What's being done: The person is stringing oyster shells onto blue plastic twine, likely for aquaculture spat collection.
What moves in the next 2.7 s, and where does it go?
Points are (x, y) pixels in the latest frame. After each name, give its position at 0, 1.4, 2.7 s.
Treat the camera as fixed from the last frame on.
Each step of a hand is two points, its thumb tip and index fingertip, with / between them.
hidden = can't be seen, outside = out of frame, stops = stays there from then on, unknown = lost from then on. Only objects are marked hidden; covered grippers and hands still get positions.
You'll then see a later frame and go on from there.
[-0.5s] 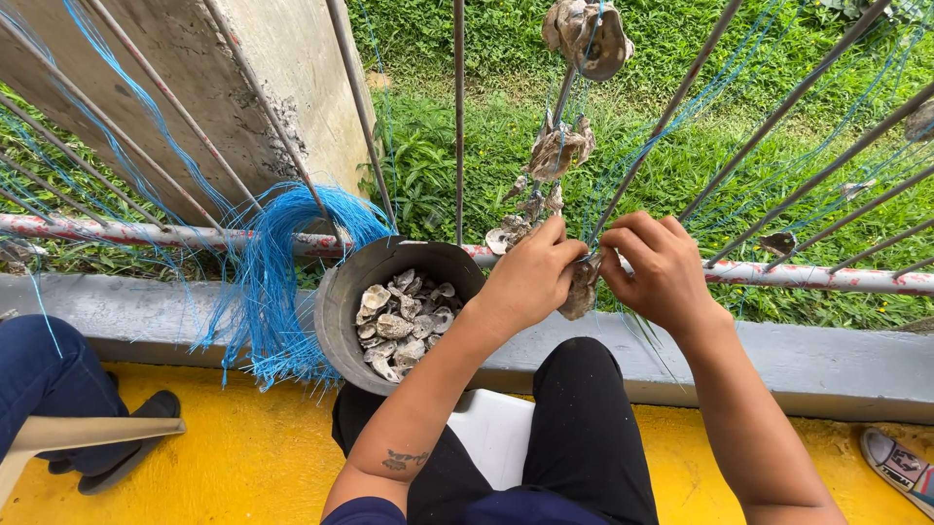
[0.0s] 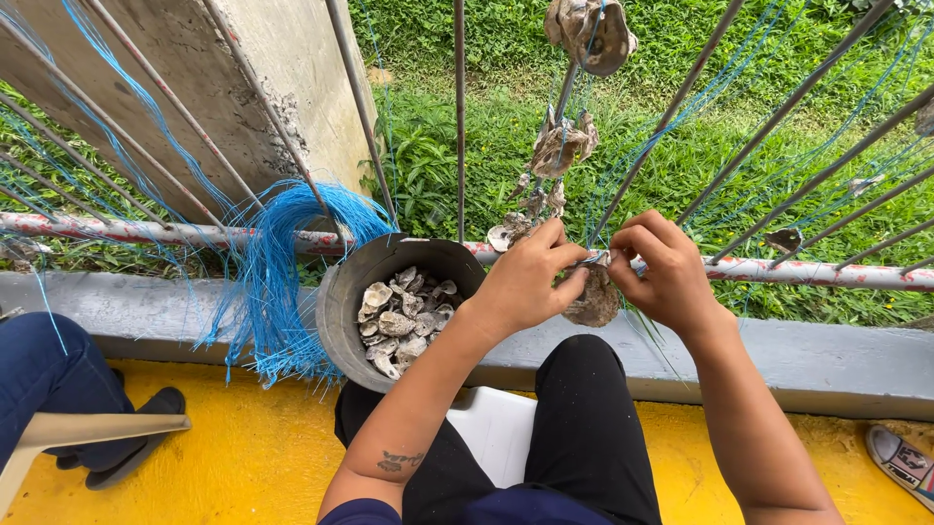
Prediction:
left hand: (582, 275)/(585, 257) (575, 296)/(578, 288) (593, 282)/(591, 279)
right hand: (613, 255)/(617, 247) (605, 267)/(611, 257) (605, 283)/(604, 269)

